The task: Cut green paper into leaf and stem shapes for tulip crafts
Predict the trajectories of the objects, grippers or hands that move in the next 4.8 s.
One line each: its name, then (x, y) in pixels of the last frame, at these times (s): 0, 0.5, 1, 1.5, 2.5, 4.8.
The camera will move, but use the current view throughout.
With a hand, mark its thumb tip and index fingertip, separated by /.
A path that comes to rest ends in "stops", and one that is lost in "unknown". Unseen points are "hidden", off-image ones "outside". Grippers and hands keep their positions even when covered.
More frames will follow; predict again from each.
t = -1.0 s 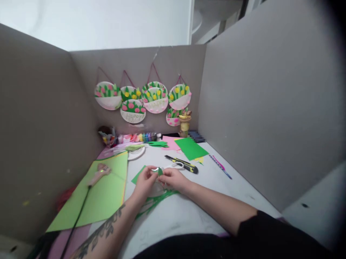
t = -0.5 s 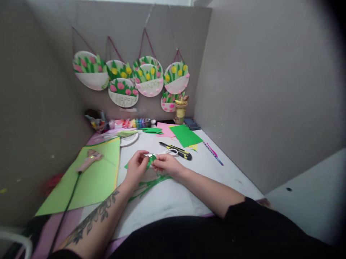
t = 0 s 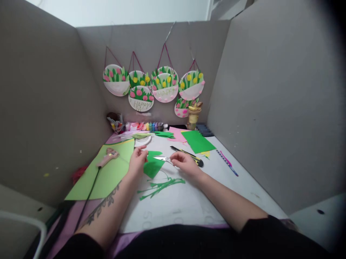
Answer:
small green paper piece: (165, 162) (166, 164) (171, 163) (178, 154) (168, 159) hidden
left hand: (148, 151)/(146, 147) (164, 161)/(164, 159) (170, 167)/(169, 170) (165, 164)/(165, 166) (159, 160)/(162, 159) unknown
right hand: (170, 162)/(169, 158) (170, 159)/(174, 163) (171, 157)/(175, 160) (180, 147)/(185, 152) (175, 159)/(177, 158) (184, 150)/(185, 151)

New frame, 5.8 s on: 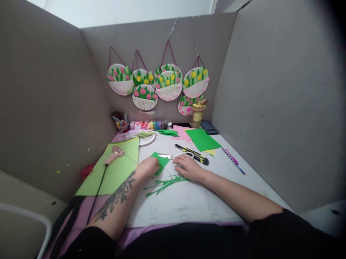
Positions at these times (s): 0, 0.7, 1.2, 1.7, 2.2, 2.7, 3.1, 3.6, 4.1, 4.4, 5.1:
small green paper rectangle: (161, 162) (162, 162) (156, 160) (156, 160) (163, 164) (162, 156) (158, 153) (161, 154) stops
white-handled scissors: (174, 158) (174, 154) (178, 152) (182, 153) (182, 153) (182, 153) (182, 153) (196, 148) stops
black and yellow utility knife: (194, 155) (194, 155) (194, 155) (194, 155) (194, 155) (194, 155) (194, 155) (201, 152) stops
left hand: (158, 168)/(156, 171) (160, 162)/(158, 163) (162, 178)/(161, 178) (162, 170)/(168, 172) (160, 174)/(162, 169) (162, 163)/(160, 162) (154, 160)/(156, 163) (161, 161)/(161, 163) (162, 161)/(162, 162) (159, 162)/(160, 164) (158, 159)/(159, 161)
right hand: (176, 168)/(172, 164) (183, 157)/(180, 154) (186, 156)/(183, 154) (180, 164)/(172, 164) (180, 172)/(170, 174) (174, 164)/(167, 163) (173, 159)/(167, 159) (179, 153)/(175, 152) (169, 159)/(170, 160) (169, 159)/(170, 161) (172, 155)/(172, 157)

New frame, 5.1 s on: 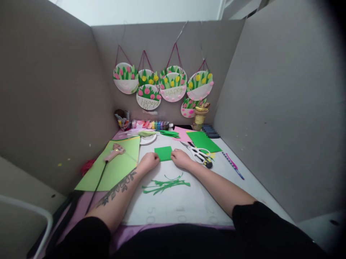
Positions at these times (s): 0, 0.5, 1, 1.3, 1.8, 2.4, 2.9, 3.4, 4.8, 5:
left hand: (158, 159)/(159, 161) (157, 158)/(157, 161) (158, 160)/(164, 159) (163, 160)/(166, 162) (162, 161)/(165, 162) (151, 163)/(153, 165) unknown
right hand: (172, 156)/(172, 158) (172, 156)/(173, 157) (174, 156)/(173, 155) (174, 156)/(173, 155) (170, 162)/(166, 162) (179, 160)/(176, 162) (173, 161)/(167, 160) (172, 163)/(166, 162) (173, 162)/(169, 164) (167, 164)/(162, 163)

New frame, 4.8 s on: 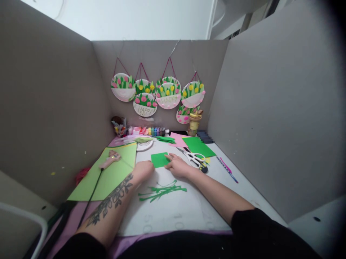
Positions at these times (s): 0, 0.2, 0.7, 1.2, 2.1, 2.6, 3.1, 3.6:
right hand: (170, 168)/(166, 170) (164, 170)/(158, 170) (175, 168)/(171, 169) (168, 166)/(168, 166) (165, 164)/(165, 165) (168, 161)/(169, 162) (167, 161)/(169, 161) (169, 160)/(169, 158)

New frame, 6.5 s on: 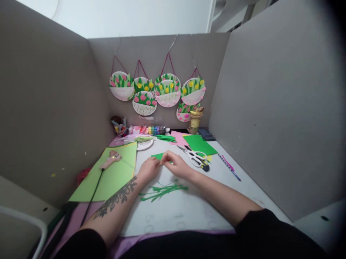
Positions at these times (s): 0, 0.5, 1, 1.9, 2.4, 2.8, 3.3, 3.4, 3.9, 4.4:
left hand: (159, 164)/(161, 166) (159, 163)/(160, 164) (156, 163)/(160, 161) (156, 166)/(155, 169) (153, 166)/(154, 169) (156, 168)/(157, 170) (152, 167)/(153, 169) (152, 167)/(153, 169) (152, 168)/(152, 170) (157, 169)/(159, 168)

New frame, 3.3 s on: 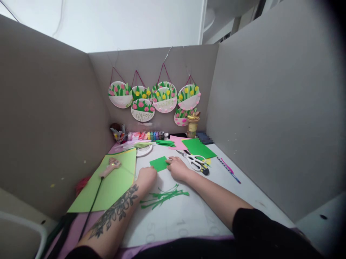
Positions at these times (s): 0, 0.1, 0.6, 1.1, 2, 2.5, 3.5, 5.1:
right hand: (171, 171)/(168, 171) (167, 173)/(165, 173) (167, 175)/(162, 173) (174, 170)/(172, 170) (174, 169)/(171, 170) (170, 170)/(166, 169) (193, 155)/(195, 157) unknown

